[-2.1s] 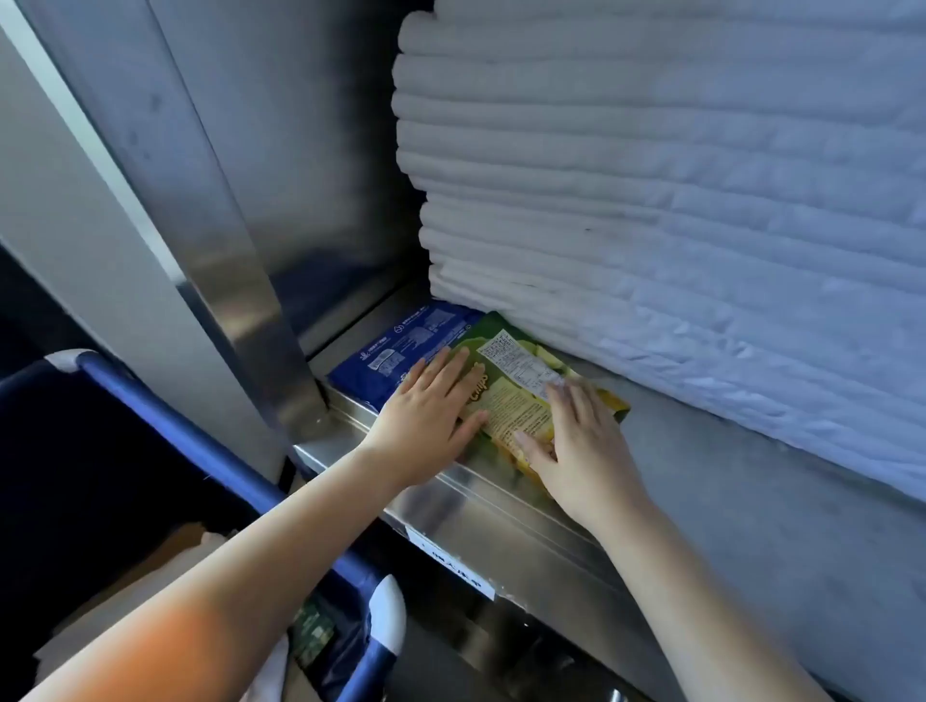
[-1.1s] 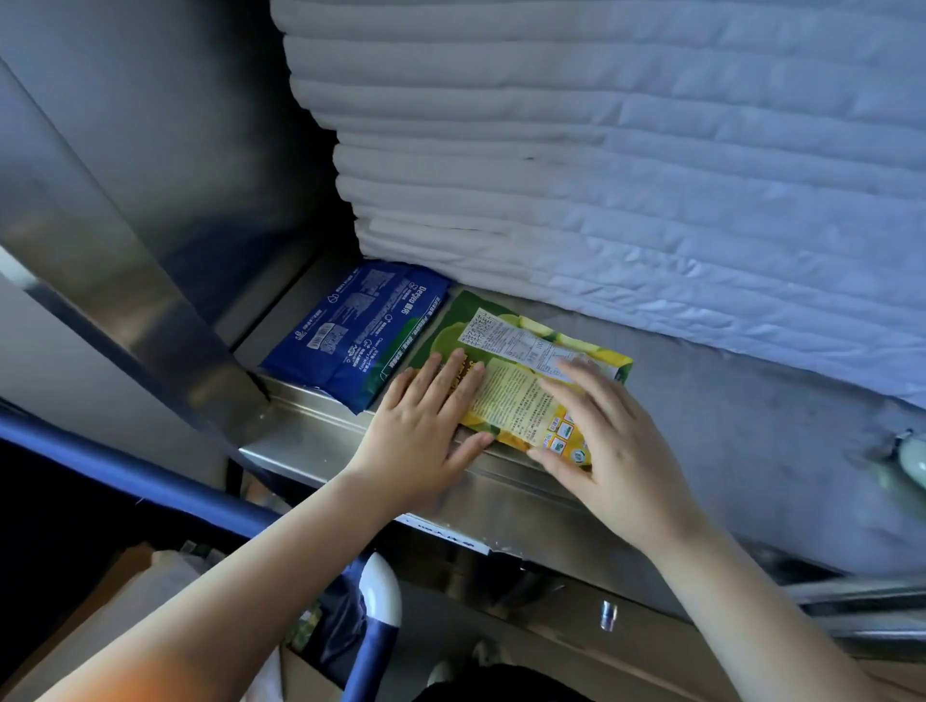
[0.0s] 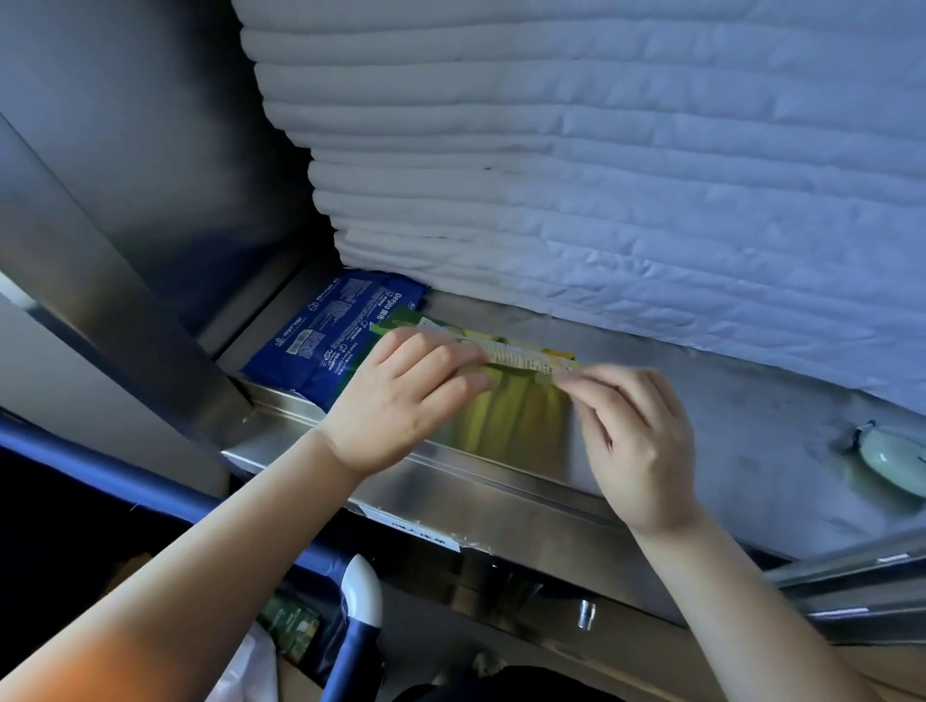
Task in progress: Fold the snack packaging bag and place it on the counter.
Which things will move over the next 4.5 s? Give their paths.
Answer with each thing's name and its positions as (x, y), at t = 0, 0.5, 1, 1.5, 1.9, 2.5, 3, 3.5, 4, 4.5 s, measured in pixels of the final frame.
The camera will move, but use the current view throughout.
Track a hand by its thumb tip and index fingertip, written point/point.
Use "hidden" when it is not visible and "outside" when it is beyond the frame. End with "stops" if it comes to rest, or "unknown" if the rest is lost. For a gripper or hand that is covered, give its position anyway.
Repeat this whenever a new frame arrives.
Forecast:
green and yellow banana chips bag: (485, 352) (510, 355) (511, 354) (512, 357) (508, 366) (506, 389) (501, 381) (498, 370) stops
left hand: (460, 365)/(484, 362) (489, 335)/(504, 339) (487, 312)/(496, 319) (493, 300)/(506, 319) (482, 319)/(501, 314) (525, 398)/(514, 354) (431, 391)/(424, 335) (326, 426)/(336, 391) (330, 388)/(340, 375) (317, 364)/(341, 355)
right hand: (588, 377)/(568, 371) (576, 361)/(561, 343) (604, 348)/(573, 326) (582, 343)/(570, 315) (508, 397)/(534, 330) (532, 396)/(535, 347) (527, 383)/(535, 334) (399, 364)/(379, 322) (390, 352)/(380, 336) (391, 312)/(380, 304)

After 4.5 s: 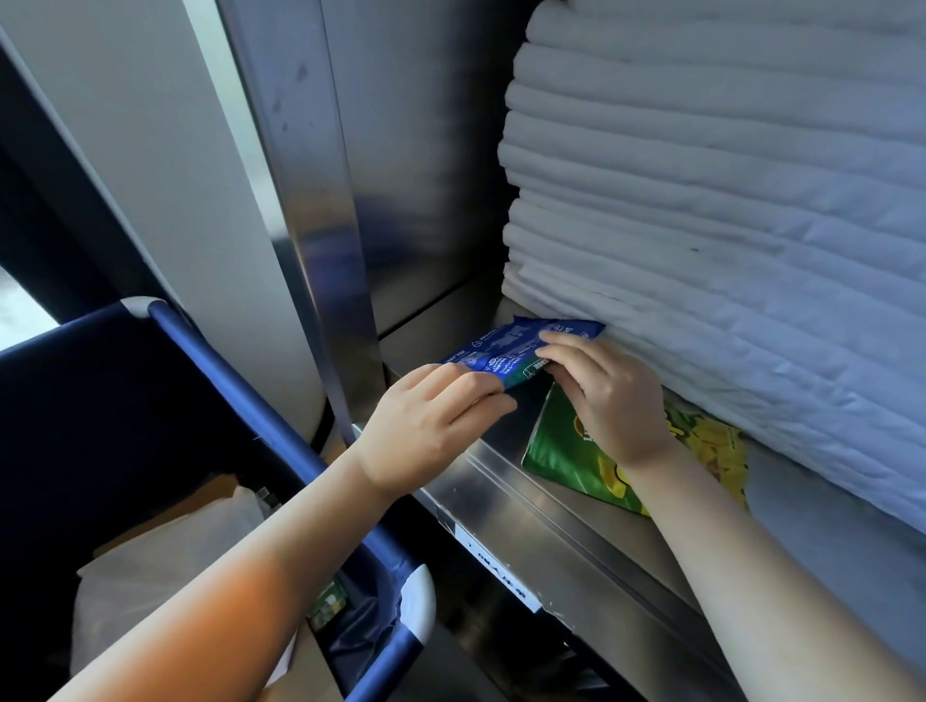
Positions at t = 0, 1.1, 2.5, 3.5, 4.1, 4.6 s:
blue Deeyeo wet wipes pack: (506, 350) (499, 349) (499, 374) (522, 393) (512, 397) (500, 374)
left hand: (483, 386)/(507, 386) (438, 359)/(467, 339) (485, 414)/(472, 361) (503, 413)/(502, 363) (479, 427)/(487, 365) (491, 446)/(480, 391)
right hand: (552, 356)/(544, 346) (537, 337)/(518, 303) (558, 428)/(569, 378) (509, 483)/(523, 387) (503, 462)/(522, 397) (576, 419)/(535, 374)

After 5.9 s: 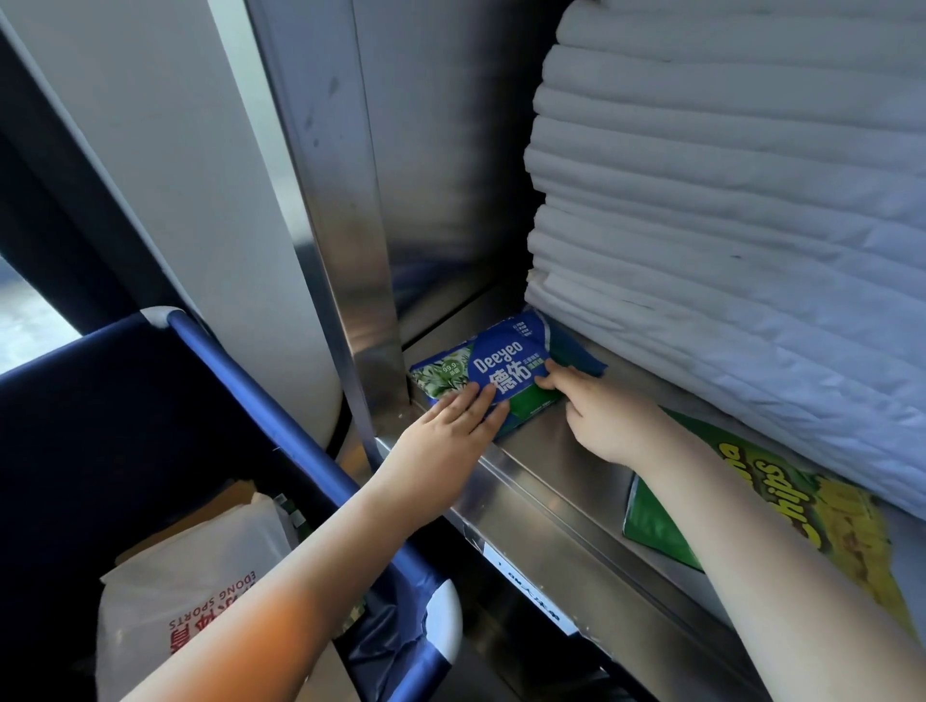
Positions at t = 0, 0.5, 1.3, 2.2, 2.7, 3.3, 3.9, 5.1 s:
green and yellow banana chips bag: (767, 514) (767, 514) (767, 514) (767, 514) (812, 543) (694, 518) (581, 453) (499, 364)
blue Deeyeo wet wipes pack: (503, 373) (505, 382) (498, 363) (488, 345) stops
left hand: (464, 436)/(504, 386) (504, 416)/(507, 385) (502, 407)/(493, 360) (548, 426)/(551, 372) (680, 560)/(703, 496) (561, 538)/(603, 494) (507, 477)/(552, 447) (474, 443)/(488, 371)
right hand: (563, 395)/(537, 371) (521, 358)/(513, 336) (523, 398)/(519, 352) (629, 444)/(652, 396) (744, 523)/(780, 477) (639, 564)/(669, 453) (639, 495)/(599, 427) (532, 397)/(525, 356)

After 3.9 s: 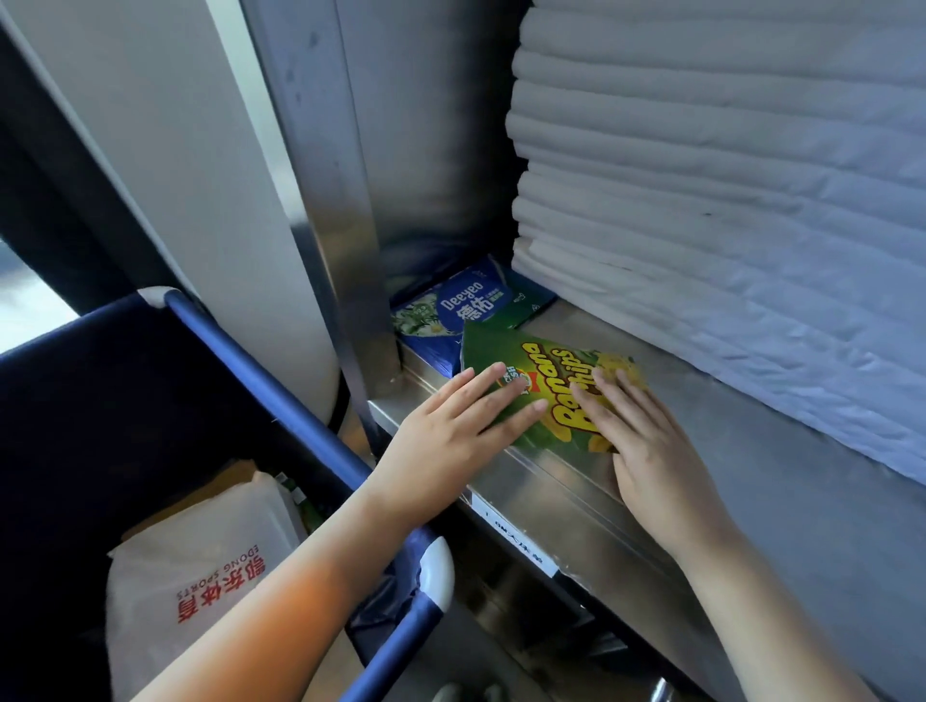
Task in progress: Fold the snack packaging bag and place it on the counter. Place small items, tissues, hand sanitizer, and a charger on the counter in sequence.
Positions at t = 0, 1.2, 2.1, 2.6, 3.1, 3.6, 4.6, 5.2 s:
green and yellow banana chips bag: (553, 388) (486, 323) (475, 303) (471, 312) stops
mint green earbud case with clip: outside outside outside outside outside outside outside (759, 439)
left hand: (491, 426)/(534, 397) (463, 403)/(475, 333) (520, 380)/(511, 324) (700, 442)/(699, 383) (912, 513)/outside outside outside (717, 450)/(761, 404)
right hand: (617, 444)/(578, 380) (517, 357)/(511, 320) (550, 357)/(563, 312) (755, 492)/(783, 456) (893, 550)/outside (888, 560)/outside (878, 556)/outside (791, 493)/(857, 477)

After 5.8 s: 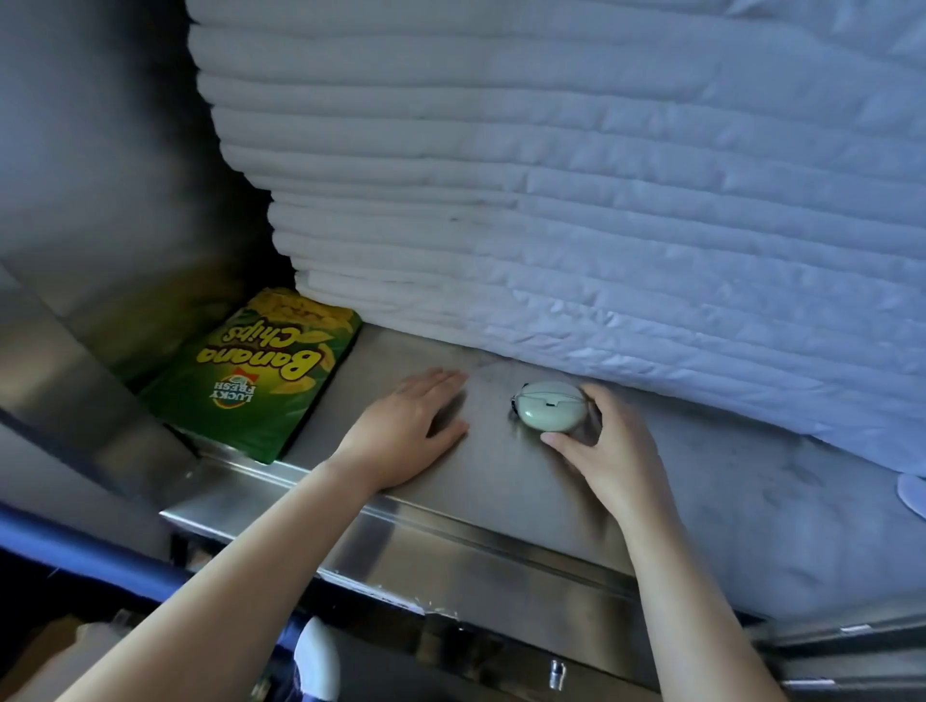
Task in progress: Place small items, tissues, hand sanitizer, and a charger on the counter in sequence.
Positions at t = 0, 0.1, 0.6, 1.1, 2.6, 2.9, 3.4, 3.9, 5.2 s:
mint green earbud case with clip: (551, 405) (553, 402) (518, 401) (514, 400) (425, 383) (404, 362) (373, 335) (372, 338) hidden
left hand: (466, 418)/(465, 366) (465, 419)/(465, 369) (463, 419)/(466, 373) (483, 422)/(488, 356) (427, 401)/(414, 354) (387, 421)/(369, 374) (367, 419)/(380, 404) (392, 442)/(385, 408) unknown
right hand: (540, 436)/(568, 391) (541, 432)/(566, 384) (518, 427)/(516, 370) (560, 428)/(553, 382) (452, 397)/(454, 363) (417, 379)/(419, 353) (383, 352)/(392, 331) (456, 443)/(469, 400) unknown

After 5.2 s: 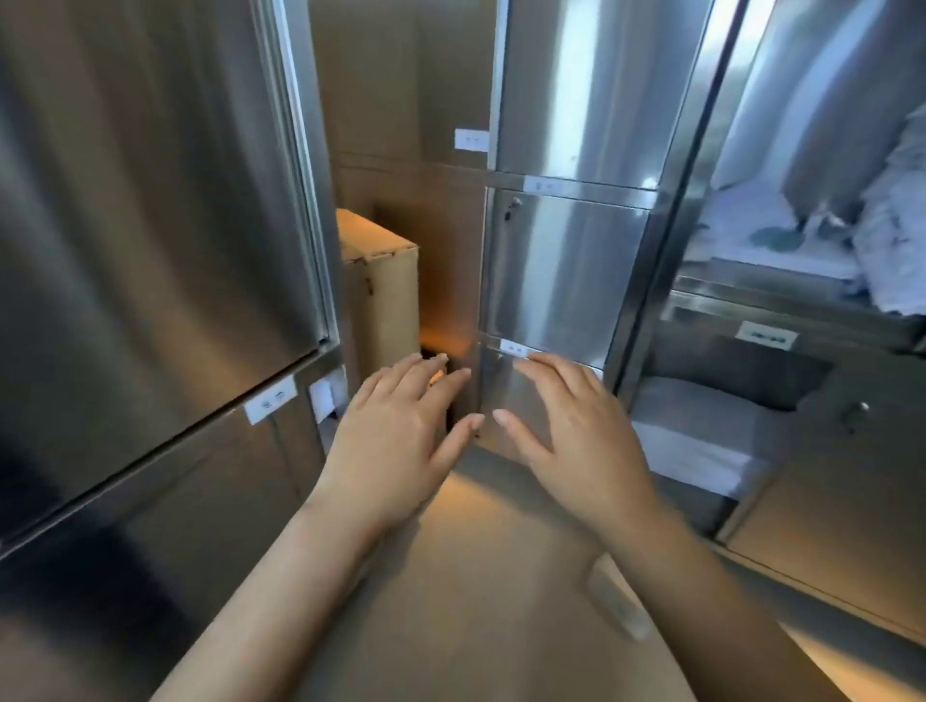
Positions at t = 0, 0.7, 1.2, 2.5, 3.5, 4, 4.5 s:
small white tissue pack: hidden (693, 245) (693, 245) (693, 245) (725, 242) (757, 249) (711, 266)
small blue hand sanitizer bottle: hidden (848, 287) (848, 287) (848, 287) (779, 280) (788, 272) (738, 280)
left hand: (475, 416)/(465, 371) (663, 301)/(665, 275) (777, 278)/(775, 261) (719, 252)/(719, 234) (720, 255)/(736, 230) (747, 272)/(764, 238) (703, 288)/(714, 251)
right hand: (498, 407)/(514, 363) (676, 304)/(696, 287) (808, 288)/(822, 277) (823, 291)/(823, 286) (787, 273)/(786, 264) (800, 269)/(800, 254) (754, 280)/(750, 265)

